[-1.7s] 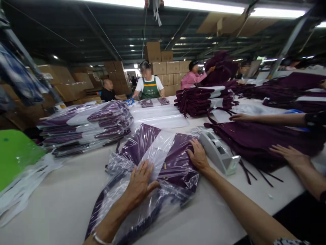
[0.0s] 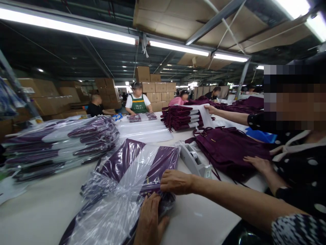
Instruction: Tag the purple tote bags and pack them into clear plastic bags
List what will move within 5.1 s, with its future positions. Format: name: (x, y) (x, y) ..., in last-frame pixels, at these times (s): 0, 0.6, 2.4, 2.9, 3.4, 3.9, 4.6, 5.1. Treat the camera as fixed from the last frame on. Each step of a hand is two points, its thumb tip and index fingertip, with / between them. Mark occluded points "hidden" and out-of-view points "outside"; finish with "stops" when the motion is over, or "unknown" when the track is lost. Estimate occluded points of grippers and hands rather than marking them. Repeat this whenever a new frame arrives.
purple tote bag in clear plastic bag: (131, 184) (133, 189) hidden (137, 187) (134, 185) (131, 188) (132, 190) (132, 186)
left hand: (159, 213)/(160, 197) (167, 212)/(169, 195) unknown
right hand: (164, 191)/(166, 192) (178, 201)/(167, 193) unknown

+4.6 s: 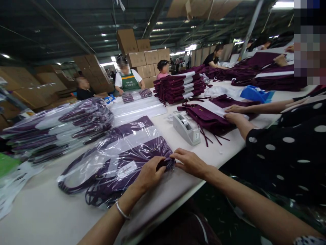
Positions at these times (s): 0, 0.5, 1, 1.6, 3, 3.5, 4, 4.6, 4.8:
purple tote bag in clear plastic bag: (127, 155) (127, 153) (126, 154) (124, 155) (118, 157) stops
piece of clear tape: hidden hidden hidden hidden hidden hidden hidden (203, 142) (174, 154)
left hand: (164, 167)/(167, 159) (164, 170)/(167, 159) (168, 166)/(168, 166) (163, 163)/(168, 160) (157, 156)/(160, 153) (159, 160)/(163, 158) (161, 161)/(164, 161) (161, 161)/(164, 159) (164, 162)/(165, 160)
right hand: (177, 163)/(169, 158) (171, 159)/(171, 160) (177, 163)/(171, 157) (175, 168)/(169, 157) (165, 155)/(161, 154) (191, 119)/(193, 122) (193, 117)/(194, 119) (200, 142)/(206, 144) (174, 151)/(177, 156)

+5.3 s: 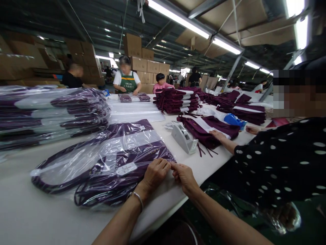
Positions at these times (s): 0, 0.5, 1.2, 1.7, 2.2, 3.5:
purple tote bag in clear plastic bag: (125, 155) (124, 157) (120, 163) (126, 195) (91, 201) (90, 191)
left hand: (169, 166)/(169, 168) (166, 164)/(169, 160) (164, 178)/(162, 177) unknown
right hand: (171, 162)/(174, 169) (171, 172)/(174, 167) (167, 178)/(164, 173) (163, 151)/(164, 143) (148, 175)/(152, 170) (150, 211)/(148, 211)

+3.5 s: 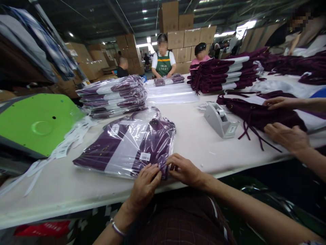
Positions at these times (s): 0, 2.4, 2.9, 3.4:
piece of clear tape: hidden (230, 117) (242, 116) (234, 138)
right hand: (171, 170)/(169, 169) (229, 115)/(231, 118) (239, 117)/(245, 115) (223, 131)/(228, 137)

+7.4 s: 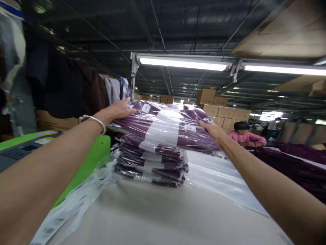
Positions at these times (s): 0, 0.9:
purple tote bag in clear plastic bag: (164, 126) (153, 139)
left hand: (138, 112)/(131, 100) (152, 150)/(155, 145)
right hand: (197, 123)/(198, 124) (182, 158)/(179, 145)

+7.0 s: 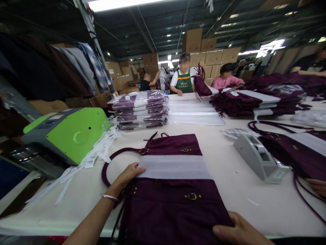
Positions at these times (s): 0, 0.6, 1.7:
purple tote bag with white band: (172, 178) (170, 158) (171, 157)
left hand: (146, 167)/(145, 166) (160, 173)/(159, 174) (179, 223)/(174, 193)
right hand: (215, 233)/(201, 222) (203, 146)/(204, 143) (192, 167)/(192, 157)

